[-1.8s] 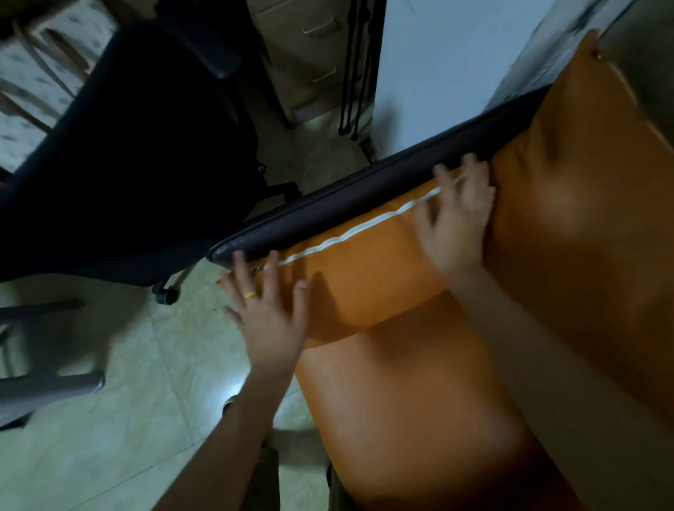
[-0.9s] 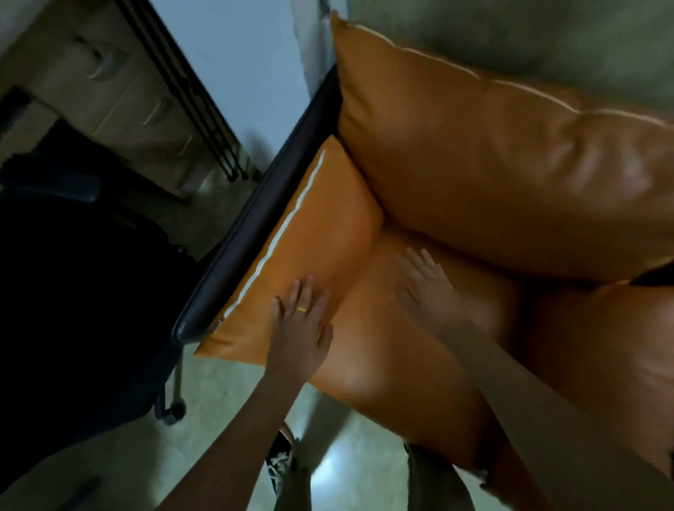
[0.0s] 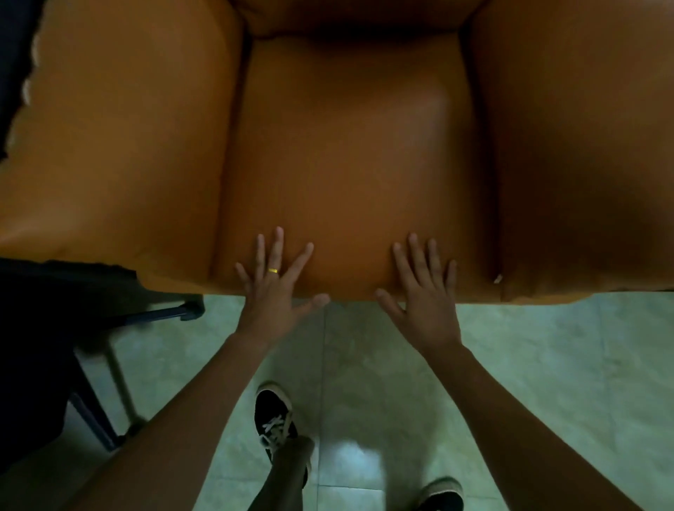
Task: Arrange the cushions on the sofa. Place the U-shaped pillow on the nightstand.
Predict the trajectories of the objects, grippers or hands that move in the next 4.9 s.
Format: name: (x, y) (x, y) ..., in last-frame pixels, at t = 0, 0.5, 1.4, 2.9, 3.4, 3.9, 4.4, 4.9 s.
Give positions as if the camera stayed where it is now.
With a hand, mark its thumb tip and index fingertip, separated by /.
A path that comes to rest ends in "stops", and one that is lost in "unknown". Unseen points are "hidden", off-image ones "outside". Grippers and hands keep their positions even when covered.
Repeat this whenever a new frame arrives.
left hand: (329, 295)/(309, 243) (331, 273)/(301, 236) (324, 293)/(301, 245) unknown
right hand: (380, 287)/(400, 243) (379, 273)/(400, 239) (395, 287)/(403, 242) unknown

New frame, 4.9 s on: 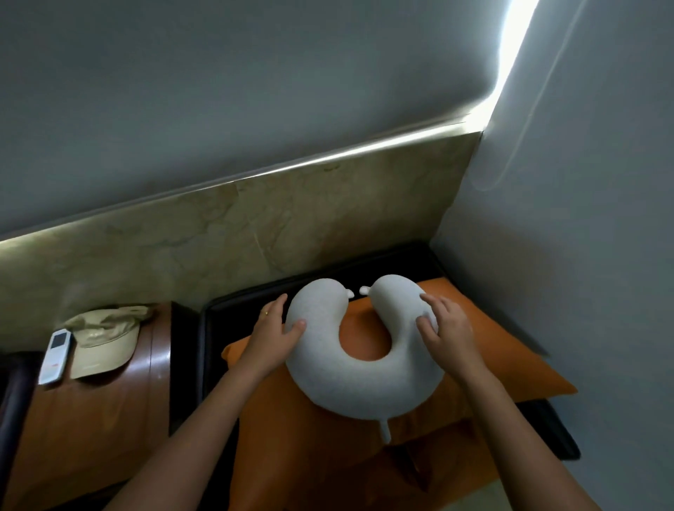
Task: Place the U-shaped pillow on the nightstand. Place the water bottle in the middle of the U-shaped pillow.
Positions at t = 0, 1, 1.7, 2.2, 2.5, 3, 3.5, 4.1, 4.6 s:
light grey U-shaped neck pillow: (365, 360) (321, 373) (85, 478) (58, 462) (66, 446) (73, 441) stops
left hand: (305, 318)/(283, 292) (271, 342)/(226, 313) outside outside (14, 421)/(11, 393) (21, 424)/(16, 401) (27, 444)/(27, 421) outside outside
right hand: (421, 317)/(422, 294) (349, 317)/(363, 285) (110, 415)/(144, 363) (87, 413)/(121, 370) (88, 403)/(125, 366) (97, 400)/(128, 366) (134, 443)/(162, 409) outside outside

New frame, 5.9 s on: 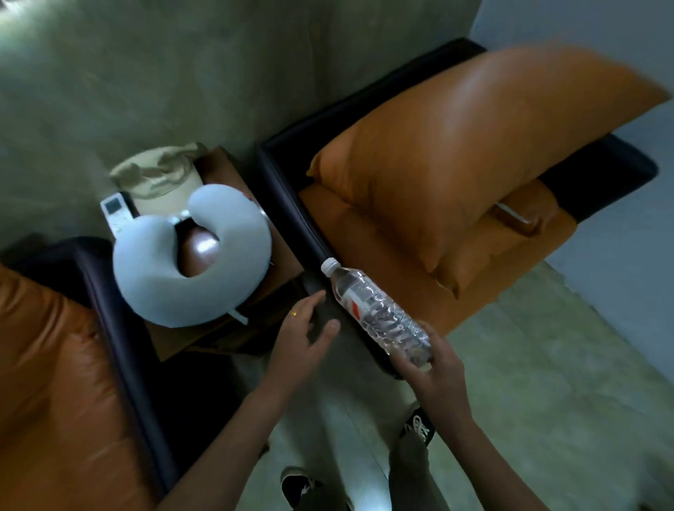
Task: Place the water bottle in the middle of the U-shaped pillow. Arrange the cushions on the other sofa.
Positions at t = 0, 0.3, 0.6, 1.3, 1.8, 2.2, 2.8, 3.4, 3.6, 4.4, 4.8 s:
clear plastic water bottle: (379, 314) (286, 294) (211, 257) (162, 200) (164, 215) (169, 224) (174, 231) stops
left hand: (336, 321)/(327, 290) (271, 282)/(227, 230) (212, 255)/(155, 199) (158, 197)/(123, 160) (164, 223)/(137, 188) (172, 233)/(144, 199) (179, 244)/(156, 215) (172, 252)/(137, 227) (170, 262)/(137, 241) (447, 229)/(435, 194) (494, 161)/(460, 132)
right hand: (391, 356)/(407, 323) (299, 339)/(321, 295) (224, 307)/(229, 248) (156, 210)/(158, 182) (170, 236)/(170, 206) (176, 243)/(173, 212) (177, 248)/(173, 217) (185, 247)/(179, 212) (192, 253)/(193, 214) (490, 185)/(490, 137) (585, 93)/(588, 62)

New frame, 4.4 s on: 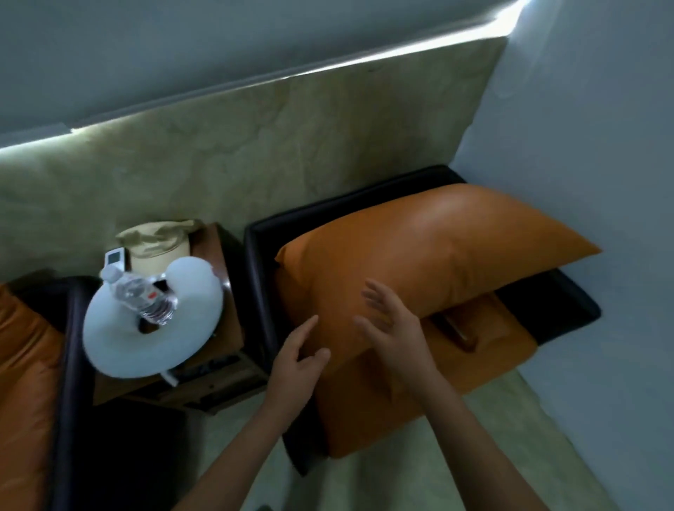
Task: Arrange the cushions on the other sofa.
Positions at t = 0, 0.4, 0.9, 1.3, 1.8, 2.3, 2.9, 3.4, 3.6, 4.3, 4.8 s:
large orange leather cushion: (416, 258) (416, 258) (416, 258) (394, 274) (395, 275) (378, 254) (374, 240) (367, 232) (369, 229) (364, 223) (370, 216)
left hand: (327, 345)/(319, 315) (387, 293)/(367, 263) (407, 260)/(390, 238) (387, 314)/(344, 276) (373, 314)/(325, 280) (381, 244)/(361, 207) (382, 207)/(352, 189) (352, 190)/(344, 187) (360, 186)/(344, 178) (354, 184)/(334, 175) (347, 180)/(327, 169)
right hand: (354, 319)/(365, 280) (468, 252)/(478, 227) (496, 229)/(494, 208) (531, 245)/(529, 214) (555, 245)/(556, 213) (513, 182)/(523, 163) (447, 194)/(442, 168) (414, 177)/(411, 170) (415, 171)/(411, 167) (395, 164)/(391, 158) (406, 157)/(404, 149)

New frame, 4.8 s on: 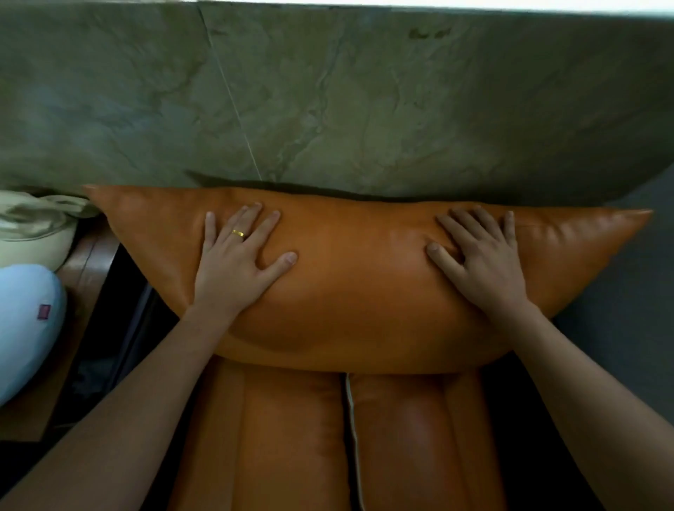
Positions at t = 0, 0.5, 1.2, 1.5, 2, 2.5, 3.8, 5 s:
large orange leather cushion: (358, 282) (358, 274) (318, 258) stops
small orange leather cushion: (295, 440) (295, 440) (295, 440) (295, 440) (311, 426) (224, 487) (203, 476) (213, 477)
left hand: (290, 251)/(272, 212) (276, 235)/(264, 200) (239, 459)/(229, 404) (247, 498)/(224, 447) outside/(216, 464) outside outside (302, 505)/(302, 453)
right hand: (434, 243)/(444, 216) (433, 231)/(445, 203) (315, 419)/(319, 374) (299, 493)/(316, 448) (286, 509)/(321, 451) outside outside/(230, 472) outside/(369, 469)

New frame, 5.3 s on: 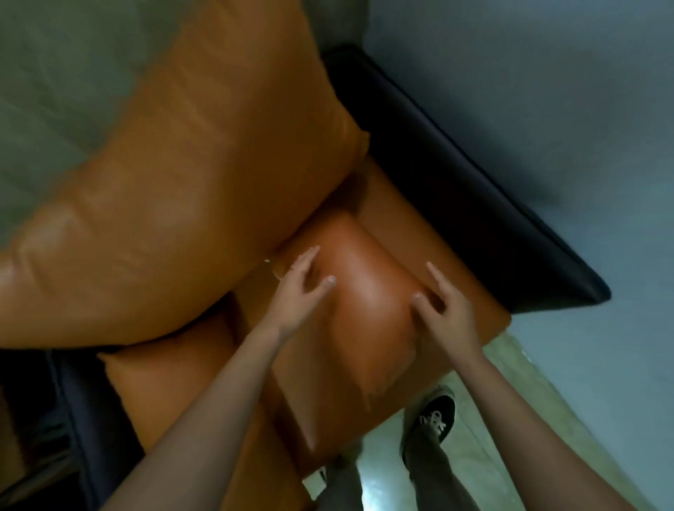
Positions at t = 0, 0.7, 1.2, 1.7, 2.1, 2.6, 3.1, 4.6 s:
small orange leather cushion: (358, 295) (360, 299) (366, 296) (430, 328) (432, 315) (469, 281) (466, 263) (426, 235)
left hand: (336, 275)/(319, 243) (347, 265)/(342, 229) (341, 258)/(339, 225) (384, 257)/(373, 221) (413, 231)/(398, 196) (426, 224)/(423, 173) (420, 207)/(409, 159) (132, 278)/(70, 250)
right hand: (414, 293)/(429, 261) (445, 301)/(450, 300) (443, 298)/(451, 290) (547, 367)/(563, 355) (524, 369)/(554, 374) (529, 338)/(588, 340) (517, 322)/(576, 321) (277, 186)/(287, 135)

